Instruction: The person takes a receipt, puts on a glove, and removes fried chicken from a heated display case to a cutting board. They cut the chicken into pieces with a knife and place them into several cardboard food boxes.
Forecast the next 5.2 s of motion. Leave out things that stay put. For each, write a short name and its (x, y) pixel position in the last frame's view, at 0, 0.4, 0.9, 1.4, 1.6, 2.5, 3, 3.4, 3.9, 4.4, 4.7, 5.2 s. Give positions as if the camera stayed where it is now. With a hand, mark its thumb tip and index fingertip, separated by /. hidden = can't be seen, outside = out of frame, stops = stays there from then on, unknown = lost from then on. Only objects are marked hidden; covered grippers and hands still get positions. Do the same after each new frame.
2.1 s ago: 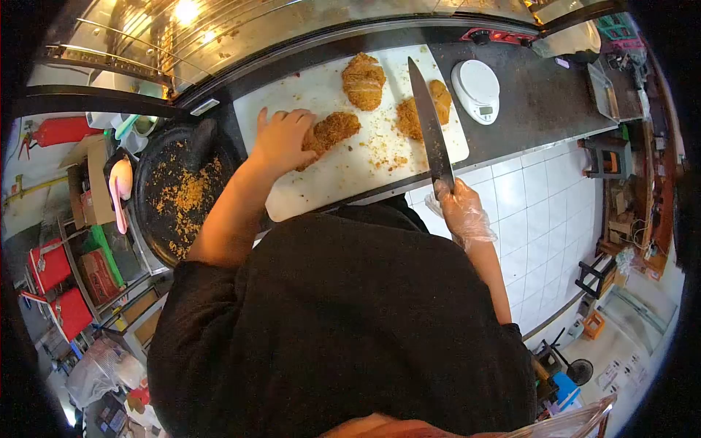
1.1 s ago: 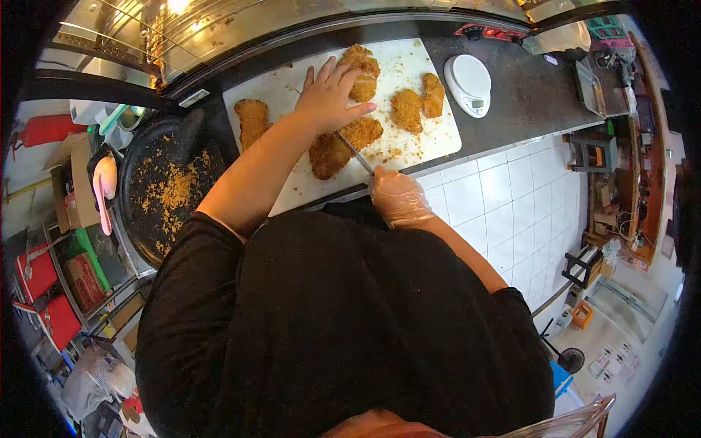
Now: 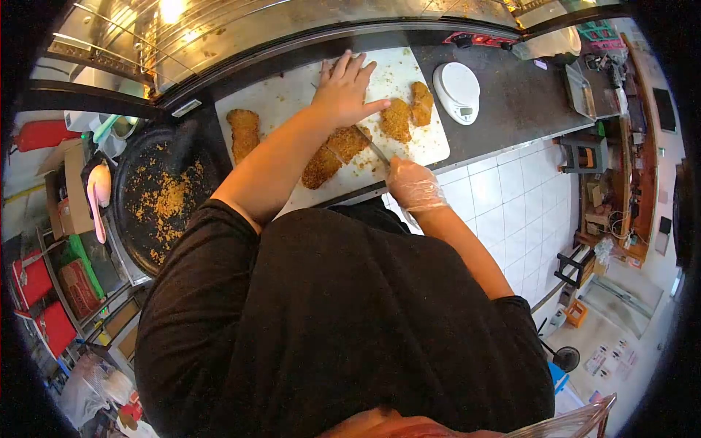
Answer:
large kitchen knife with white handle: (367, 140) (355, 140) (341, 146) (329, 159) (325, 164) (312, 174) (313, 169) (422, 132) (421, 144) (416, 140) (408, 135) (310, 133)
large breaded fried chicken fillet: (334, 154) (334, 154) (334, 154) (334, 154) (334, 154) (334, 154) (334, 154) (323, 167) (330, 155) (352, 152) (351, 146) (351, 146)
narrow breaded fried chicken fillet: (243, 132) (243, 132) (243, 132) (243, 132) (243, 132) (243, 132) (243, 132) (243, 132) (243, 132) (243, 132) (245, 127) (282, 147)
right hand: (395, 170)/(395, 170) (386, 171)/(386, 168) (372, 175)/(374, 174) (360, 187)/(363, 188) (355, 191)/(359, 190) (345, 199)/(348, 197) (343, 189)/(351, 186) (423, 182)/(425, 192) (425, 195)/(427, 204) (421, 191)/(424, 200) (416, 188)/(420, 195) (343, 175)/(355, 177)

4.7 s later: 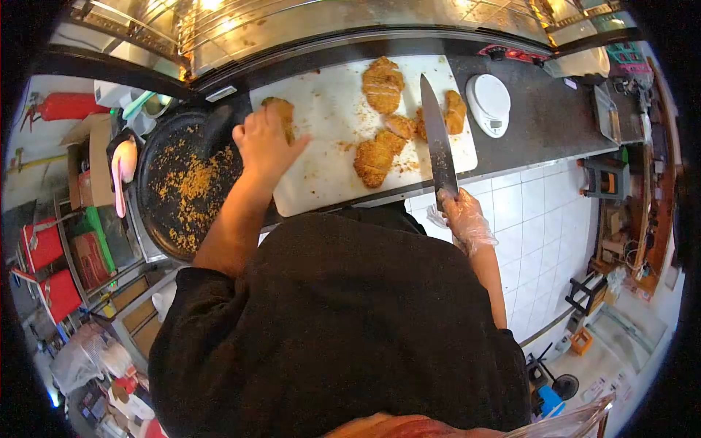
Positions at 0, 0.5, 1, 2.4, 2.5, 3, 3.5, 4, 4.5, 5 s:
large kitchen knife with white handle: (438, 142) (341, 131) (319, 152) (332, 144) (333, 149) (326, 146) (308, 159) (297, 165) (301, 163) (331, 82)
narrow breaded fried chicken fillet: (279, 118) (315, 140) stops
left hand: (311, 140)/(281, 109) (312, 125)/(287, 93) (337, 110)/(322, 81) (351, 103)/(340, 67) (349, 109)/(337, 77) (347, 108)/(335, 73) (322, 118)/(309, 92) (301, 114)/(288, 84) (301, 120)/(288, 94) (275, 188)/(236, 142)
right hand: (442, 195)/(445, 203) (372, 175)/(383, 178) (351, 182)/(353, 181) (368, 179)/(370, 176) (365, 179)/(367, 178) (360, 178)/(364, 176) (343, 183)/(345, 183) (339, 189)/(342, 188) (337, 183)/(340, 182) (381, 91)/(380, 83)

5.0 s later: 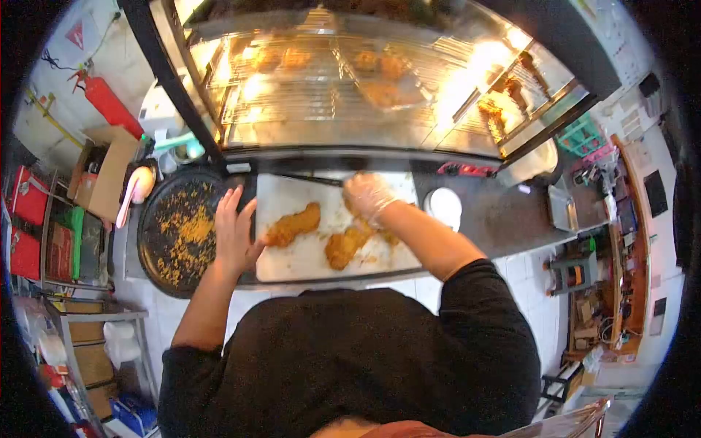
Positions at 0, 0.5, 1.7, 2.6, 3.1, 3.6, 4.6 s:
large kitchen knife with white handle: (321, 181) (365, 189) (365, 189) hidden hidden hidden hidden
sliding glass door of display case: (334, 93) (379, 78) (480, 84) hidden hidden hidden hidden
left hand: (270, 237)/(252, 199) (290, 236)/(274, 208) (309, 67)/(265, 47) (254, 351)/(231, 336) outside outside unknown
right hand: (355, 195)/(355, 189) (463, 134)/(458, 119) (527, 147)/(531, 137) (321, 181)/(320, 155) (73, 356)/(66, 351) unknown

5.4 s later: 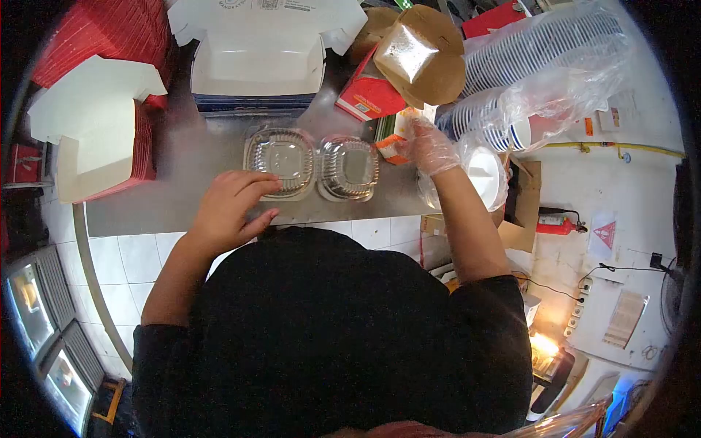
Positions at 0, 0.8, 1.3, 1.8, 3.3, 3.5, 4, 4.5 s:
stack of orange, green and white cardboard food boxes: (402, 131) (403, 131) (401, 129) (417, 126) (453, 98) (452, 99) (497, 93) (581, 81)
left hand: (269, 213)/(275, 184) (264, 206)/(271, 179) (260, 208)/(267, 181) (268, 205)/(271, 177) (404, 181)/(403, 140) (403, 184)/(404, 140) (395, 187)/(405, 141) (480, 205)/(538, 187)
right hand: (400, 146)/(410, 121) (400, 145)/(410, 127) (407, 138)/(404, 114) (426, 130)/(431, 128) (457, 133)/(459, 132) (445, 131)/(447, 131) (486, 143)/(490, 138) (570, 200)/(593, 187)

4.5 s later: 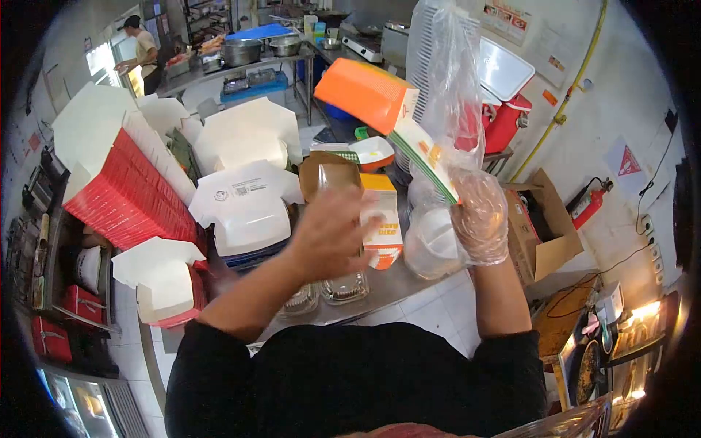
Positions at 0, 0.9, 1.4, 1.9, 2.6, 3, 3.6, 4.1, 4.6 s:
stack of orange, green and white cardboard food boxes: (389, 118) (227, 334) (256, 341) (251, 317) (253, 315) (226, 312) (240, 308) stops
orange, green and white cardboard food box: (361, 153) (350, 152) (344, 137) (365, 97) (390, 133) (419, 136) (421, 137) (420, 116) (401, 106)
left hand: (372, 253)/(381, 217) (230, 370)/(215, 348) (260, 375)/(246, 359) (257, 348)/(247, 332) (263, 345)/(255, 327) (243, 339)/(238, 328) (253, 335)/(250, 324) stops
right hand: (459, 195)/(454, 171) (372, 165)/(371, 154) (358, 151)/(361, 147) (389, 107)/(391, 93) (408, 141)/(410, 122) (432, 150)/(435, 131) (434, 149)/(436, 131) (432, 139)/(435, 129) (412, 137)/(412, 134)

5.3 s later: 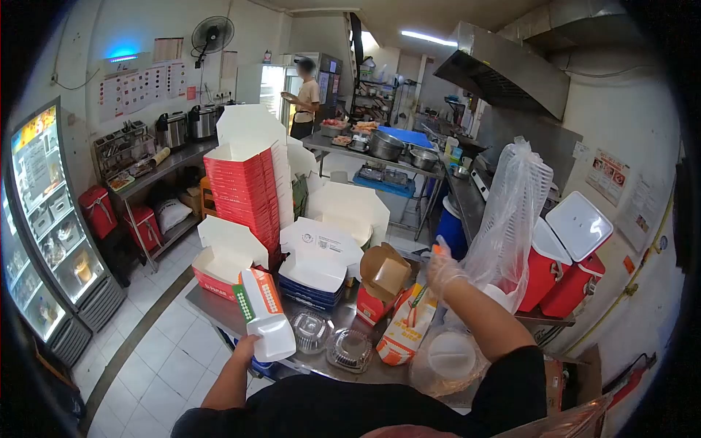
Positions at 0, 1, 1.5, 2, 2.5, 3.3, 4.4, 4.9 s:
stack of orange, green and white cardboard food boxes: (265, 314) (265, 316) (263, 314) (265, 313) (351, 328) hidden hidden hidden
orange, green and white cardboard food box: (436, 257) (416, 274) (416, 274) (416, 274) hidden hidden hidden hidden
left hand: (258, 337)/(260, 331) (257, 337)/(259, 334) (257, 337)/(258, 331) (254, 336)/(255, 329) (323, 331)/(331, 319) unknown
right hand: (436, 280)/(440, 279) (430, 287)/(432, 275) (435, 289)/(436, 276) (449, 294)/(450, 279) (360, 357)/(377, 334) unknown

